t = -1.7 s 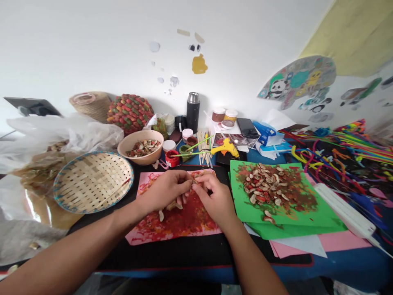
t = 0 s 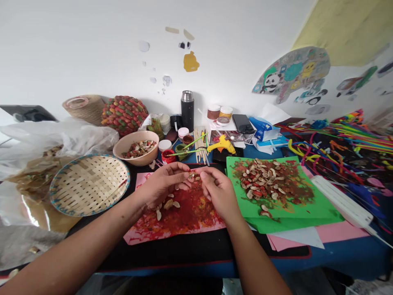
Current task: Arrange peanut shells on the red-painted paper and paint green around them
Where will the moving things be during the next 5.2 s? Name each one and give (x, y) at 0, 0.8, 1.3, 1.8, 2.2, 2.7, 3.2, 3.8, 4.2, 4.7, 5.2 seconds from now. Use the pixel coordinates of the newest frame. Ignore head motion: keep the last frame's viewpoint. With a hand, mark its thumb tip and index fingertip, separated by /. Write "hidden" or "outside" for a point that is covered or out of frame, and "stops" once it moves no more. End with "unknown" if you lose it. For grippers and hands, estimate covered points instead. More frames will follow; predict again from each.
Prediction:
left hand: (193, 175)/(189, 172) (191, 181)/(192, 184) (190, 180)/(192, 181) (173, 181)/(174, 183) (174, 182)/(173, 182) (185, 175)/(183, 177) (184, 177)/(181, 178) (178, 183)/(177, 182) (184, 178)/(182, 180) stops
right hand: (200, 171)/(195, 174) (202, 170)/(198, 173) (201, 171)/(196, 174) (200, 172)/(196, 175) (199, 173)/(195, 177) (199, 173)/(194, 176) (198, 174)/(193, 178) (194, 177)/(191, 181) (193, 178)/(190, 182) (193, 179)/(189, 183) (191, 180)/(188, 185)

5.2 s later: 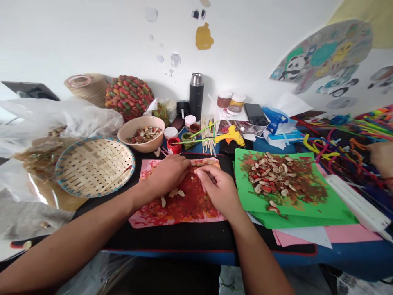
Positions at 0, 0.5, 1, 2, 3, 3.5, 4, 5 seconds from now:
left hand: (189, 169)/(188, 170) (182, 165)/(185, 167) (178, 176)/(178, 175) (177, 167)/(177, 168) (185, 164)/(183, 165) (184, 167)/(184, 170) (179, 167)/(179, 169) (186, 175)/(188, 173)

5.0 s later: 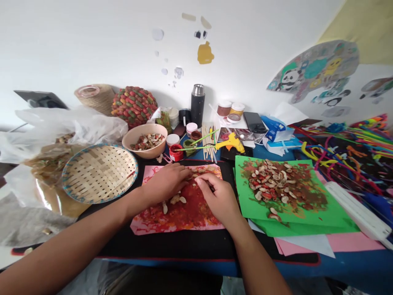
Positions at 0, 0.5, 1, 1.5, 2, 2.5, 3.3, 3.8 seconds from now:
left hand: (187, 181)/(189, 179) (185, 177)/(185, 179) (184, 181)/(188, 182) (184, 180)/(186, 182) (179, 180)/(182, 181) (188, 186)/(188, 188) (187, 175)/(186, 177) (188, 172)/(186, 174)
right hand: (198, 179)/(193, 181) (198, 179)/(193, 182) (194, 184)/(189, 183) (191, 186)/(187, 186) (191, 185)/(185, 182) (200, 177)/(193, 177) stops

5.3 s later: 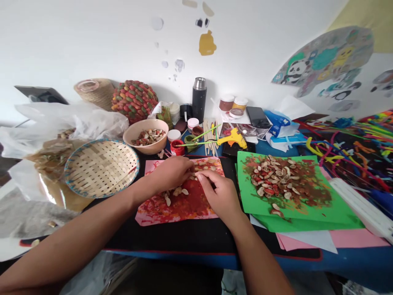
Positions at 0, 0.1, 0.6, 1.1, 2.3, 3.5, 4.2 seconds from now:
left hand: (189, 172)/(189, 173) (190, 173)/(191, 174) (185, 170)/(185, 174) (185, 168)/(183, 169) (186, 170)/(184, 172) (185, 167)/(184, 168) (178, 165)/(176, 167)

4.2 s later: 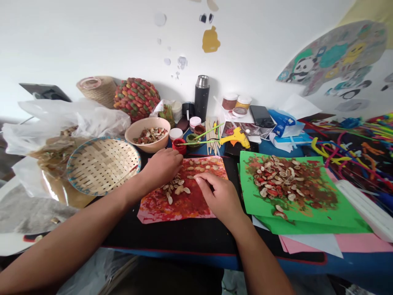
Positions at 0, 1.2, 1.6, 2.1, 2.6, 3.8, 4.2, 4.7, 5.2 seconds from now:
left hand: (180, 164)/(178, 166) (171, 163)/(173, 165) (174, 162)/(173, 164) (177, 162)/(177, 164) (175, 161)/(177, 163) (184, 161)/(185, 163) (179, 160)/(183, 159) (176, 188)/(182, 182) (183, 194)/(186, 197)

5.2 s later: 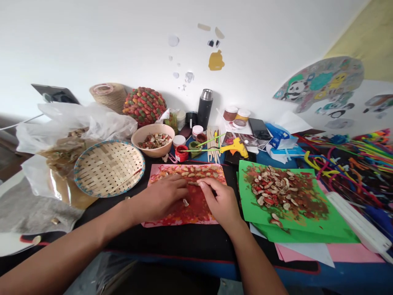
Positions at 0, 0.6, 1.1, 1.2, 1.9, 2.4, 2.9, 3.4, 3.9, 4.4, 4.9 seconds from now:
pale peanut shell half: (185, 202) hidden hidden hidden hidden hidden hidden (195, 198) stops
left hand: (185, 199)/(187, 202) (195, 190)/(197, 188) (193, 192)/(193, 191) (194, 192)/(194, 191) (179, 199)/(183, 202) (193, 201)/(195, 199) (196, 196)/(195, 195) (184, 190)/(181, 192) (177, 191)/(177, 190) (181, 195)/(180, 197) (203, 183)/(204, 183)
right hand: (202, 183)/(195, 185) (203, 182)/(195, 183) (202, 184)/(194, 185) (202, 184)/(194, 185) (201, 184)/(194, 185) (200, 185)/(194, 187) (200, 186)/(193, 187) (201, 185)/(193, 186) (207, 182)/(199, 182) (210, 181)/(202, 180) (219, 176)/(210, 177)

